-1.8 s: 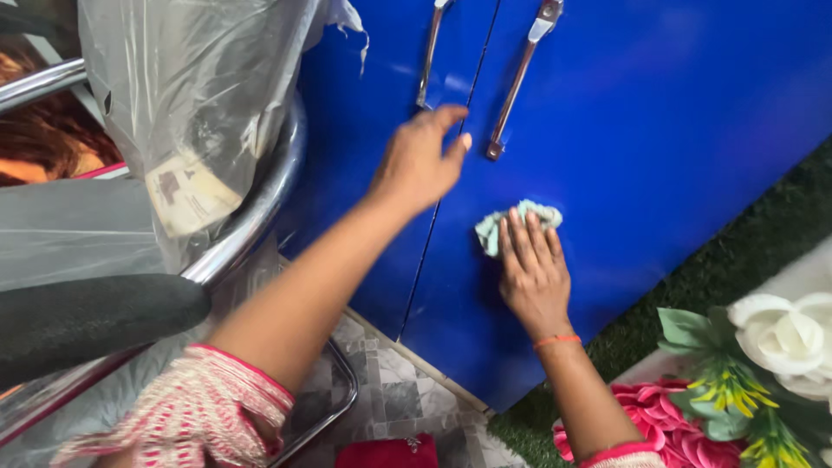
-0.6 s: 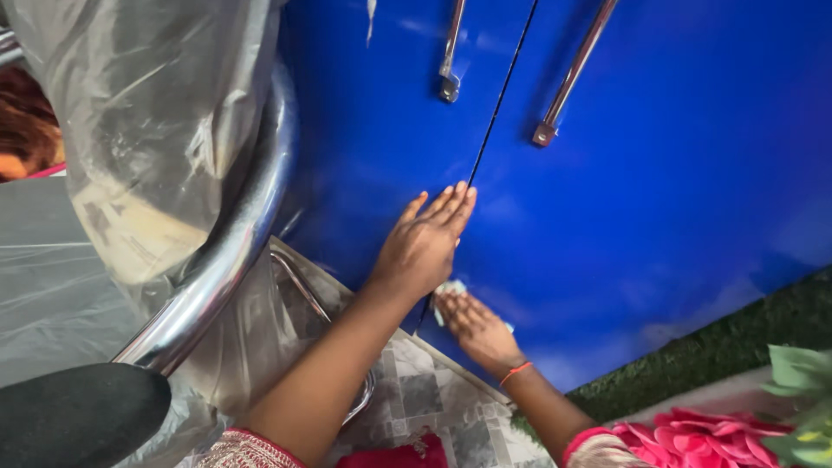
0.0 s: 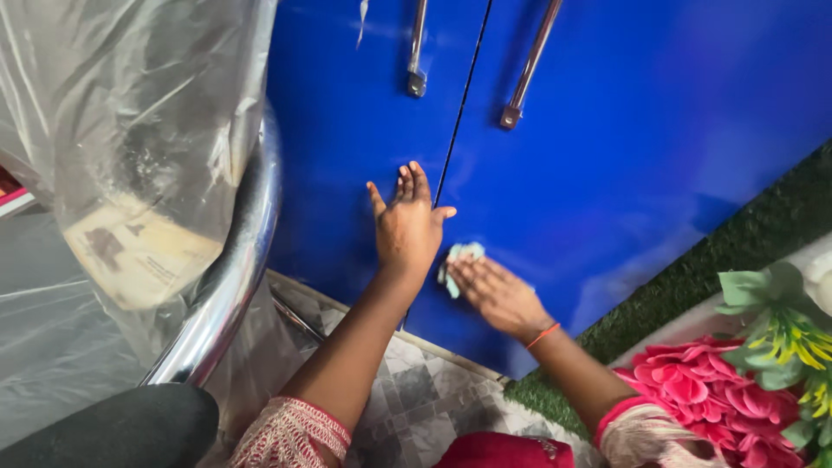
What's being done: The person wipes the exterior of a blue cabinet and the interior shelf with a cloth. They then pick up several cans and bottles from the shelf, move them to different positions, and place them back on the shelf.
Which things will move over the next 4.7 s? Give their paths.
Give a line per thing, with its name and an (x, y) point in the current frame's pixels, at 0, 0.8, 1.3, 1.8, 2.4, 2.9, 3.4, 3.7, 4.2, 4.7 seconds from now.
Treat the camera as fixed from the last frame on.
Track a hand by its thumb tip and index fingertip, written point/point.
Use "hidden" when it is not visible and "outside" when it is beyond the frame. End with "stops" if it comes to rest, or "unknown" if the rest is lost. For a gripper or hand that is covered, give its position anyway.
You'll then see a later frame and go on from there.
light green cloth: (463, 266) (548, 221) outside outside outside outside outside outside (651, 225) (571, 287)
left hand: (453, 207)/(411, 161) (517, 162)/(480, 95) (577, 76)/outside (536, 51)/outside (544, 65)/(545, 3) (538, 75)/(540, 10) (542, 83)/(542, 19) (546, 80)/(549, 15) stops
right hand: (475, 293)/(451, 264) (556, 255)/(535, 217) (814, 25)/outside outside outside outside outside (771, 150)/outside (617, 247)/(660, 219) (562, 304)/(574, 280)

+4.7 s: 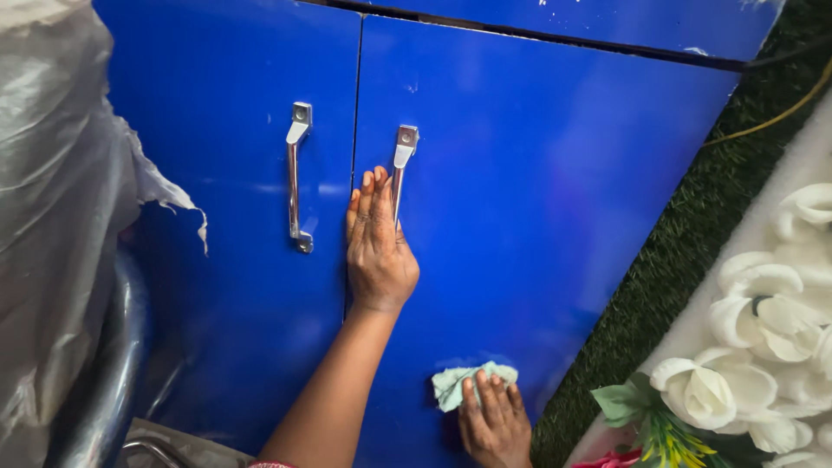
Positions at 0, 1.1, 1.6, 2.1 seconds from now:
light green cloth: (471, 383) (444, 146) (447, 252) (402, 328)
right hand: (467, 402)/(471, 377) (419, 194)/(426, 143) (426, 284)/(430, 247) (399, 362)/(386, 338)

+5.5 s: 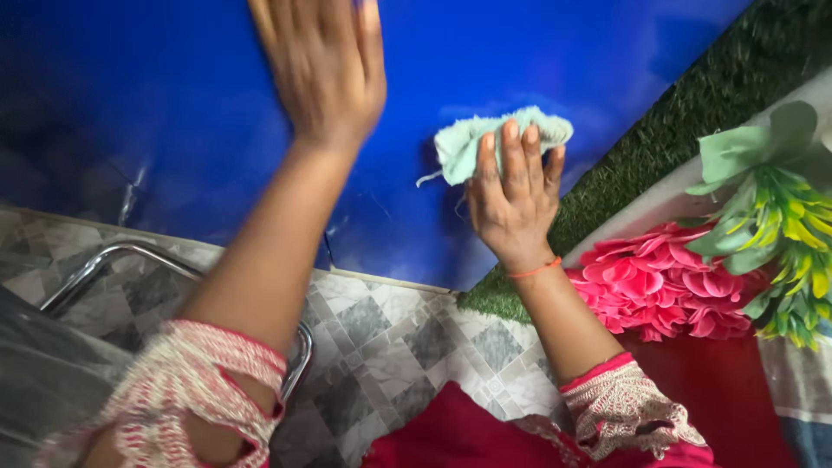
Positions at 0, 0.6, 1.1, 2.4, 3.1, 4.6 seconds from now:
light green cloth: (498, 142) (398, 213) (400, 247) (421, 99) outside outside
left hand: (374, 17)/outside (364, 210)/(365, 172) (345, 265)/(363, 229) (422, 203)/(403, 160) (308, 99)/outside outside
right hand: (482, 169)/(487, 134) (416, 239)/(388, 217) (388, 268)/(369, 250) (456, 164)/(413, 122) outside outside

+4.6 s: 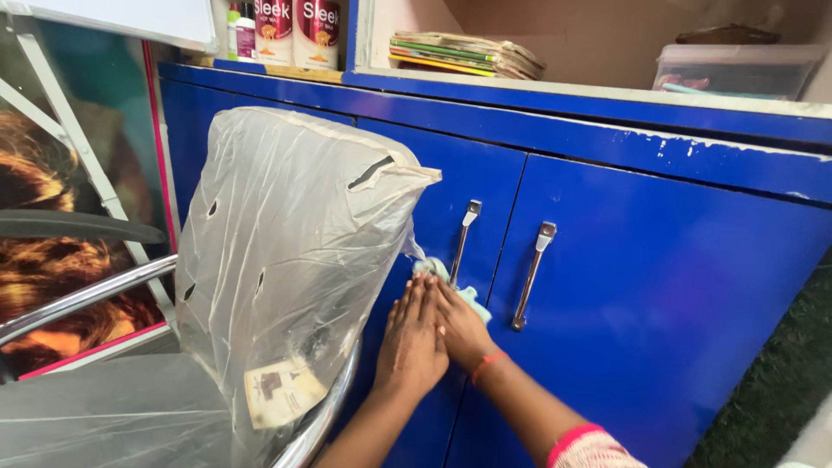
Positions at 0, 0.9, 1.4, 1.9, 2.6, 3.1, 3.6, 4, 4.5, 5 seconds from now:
light green cloth: (449, 287) (469, 257) (495, 250) (489, 195) (494, 161) (497, 136) (407, 110) (478, 118) (566, 189) (555, 291)
left hand: (438, 328)/(427, 279) (423, 301)/(413, 254) (451, 280)/(447, 249) (450, 275)/(452, 271) (466, 283)/(455, 260) (461, 253)/(462, 259) (456, 247)/(459, 241) (453, 257)/(455, 271) (451, 260)/(453, 272) (463, 262)/(449, 229)
right hand: (427, 325)/(417, 291) (435, 281)/(427, 254) (473, 271)/(470, 236) (491, 223)/(483, 188) (383, 194)/(379, 167) (496, 163)/(489, 120) (395, 133)/(389, 94) (479, 146)/(470, 104) (565, 216)/(559, 177) (551, 310)/(540, 278)

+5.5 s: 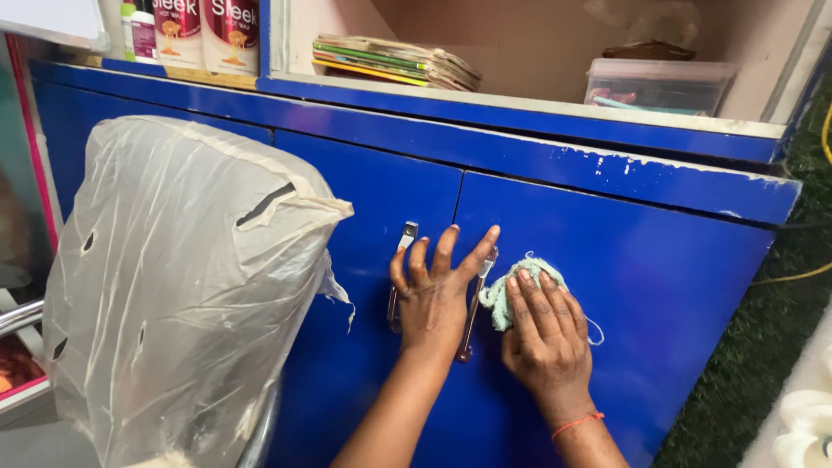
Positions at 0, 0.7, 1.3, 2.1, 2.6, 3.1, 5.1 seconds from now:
light green cloth: (523, 287) (519, 293) (506, 333) (467, 420) (487, 372) (410, 381) hidden
left hand: (445, 274)/(498, 229) (449, 273)/(492, 219) (477, 338)/(468, 321) (480, 340)/(475, 332) (428, 402)/(419, 381) outside outside
right hand: (528, 319)/(513, 277) (521, 321)/(510, 283) (501, 363)/(492, 337) (458, 453)/(444, 434) (490, 390)/(482, 369) (425, 385)/(426, 346) (253, 220)/(247, 183)

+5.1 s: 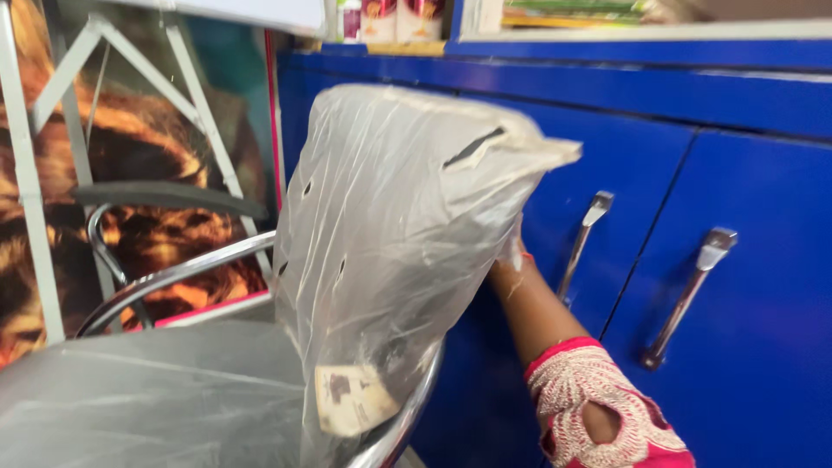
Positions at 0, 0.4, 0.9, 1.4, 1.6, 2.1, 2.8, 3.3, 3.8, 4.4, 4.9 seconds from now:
light green cloth: hidden (473, 349) (476, 355) (436, 368) (423, 400) outside (551, 392) (538, 367) (622, 283) outside outside
left hand: (213, 457)/(163, 460) outside (447, 452)/(451, 392) outside/(415, 427) outside/(409, 444) outside (507, 451)/(501, 393) (552, 405)/(517, 360) (587, 320)/(551, 286) outside outside
right hand: (454, 200)/(457, 165) (436, 360)/(438, 344) (478, 384)/(470, 347) (423, 394)/(417, 369) (419, 422)/(411, 394) outside (554, 423)/(541, 385) (543, 415)/(520, 363) (584, 302)/(559, 260) outside outside

